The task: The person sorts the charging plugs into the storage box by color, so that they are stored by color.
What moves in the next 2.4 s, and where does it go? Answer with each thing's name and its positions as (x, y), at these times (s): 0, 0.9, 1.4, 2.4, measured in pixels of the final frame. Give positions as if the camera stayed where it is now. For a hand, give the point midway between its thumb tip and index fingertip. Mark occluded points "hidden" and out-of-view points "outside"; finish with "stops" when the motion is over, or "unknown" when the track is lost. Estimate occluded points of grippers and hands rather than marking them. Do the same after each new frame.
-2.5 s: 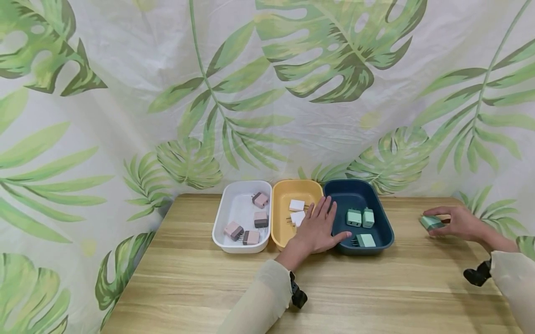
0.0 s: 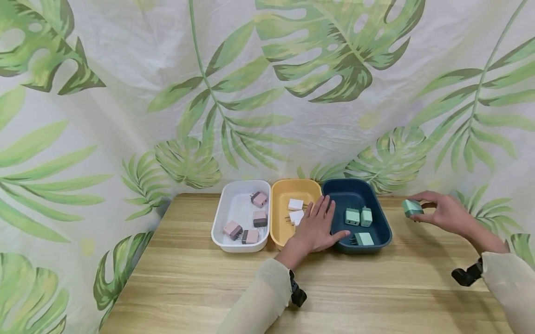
green charging plug: (412, 208) (389, 206) (373, 210) (356, 219)
right hand: (397, 208) (372, 206) (358, 210) (342, 218)

